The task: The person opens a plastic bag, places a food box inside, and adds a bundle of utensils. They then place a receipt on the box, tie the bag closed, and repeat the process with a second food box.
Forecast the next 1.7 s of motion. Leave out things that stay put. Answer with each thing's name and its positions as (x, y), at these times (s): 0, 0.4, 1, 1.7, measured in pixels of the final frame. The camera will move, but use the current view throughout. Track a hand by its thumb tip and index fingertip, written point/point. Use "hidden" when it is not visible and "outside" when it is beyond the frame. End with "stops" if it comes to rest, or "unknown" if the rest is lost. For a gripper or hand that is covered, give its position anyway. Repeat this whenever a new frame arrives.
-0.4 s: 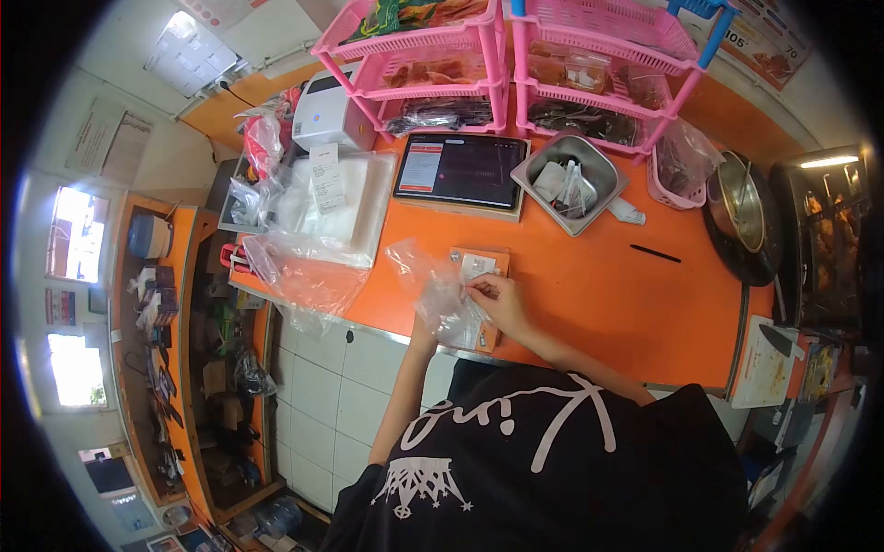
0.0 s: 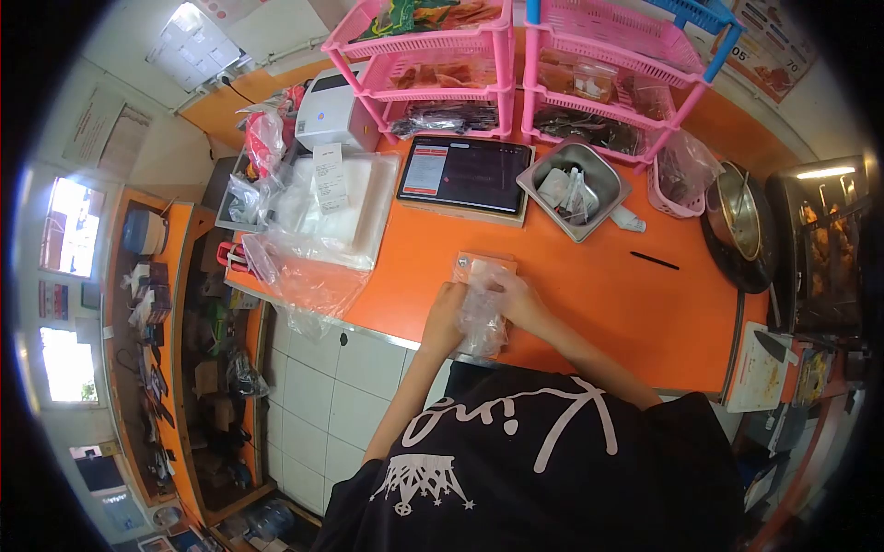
clear plastic bag: (482, 309) (490, 307) (384, 349) (226, 407)
orange and white food box: (482, 297) (476, 292) (361, 342) (225, 462)
left hand: (467, 306)/(465, 288) (472, 305)/(474, 287) (369, 356)/(357, 338) (226, 456)/(211, 451)
right hand: (486, 295)/(486, 282) (508, 288)/(500, 269) (384, 337)/(378, 330) (242, 419)/(251, 420)

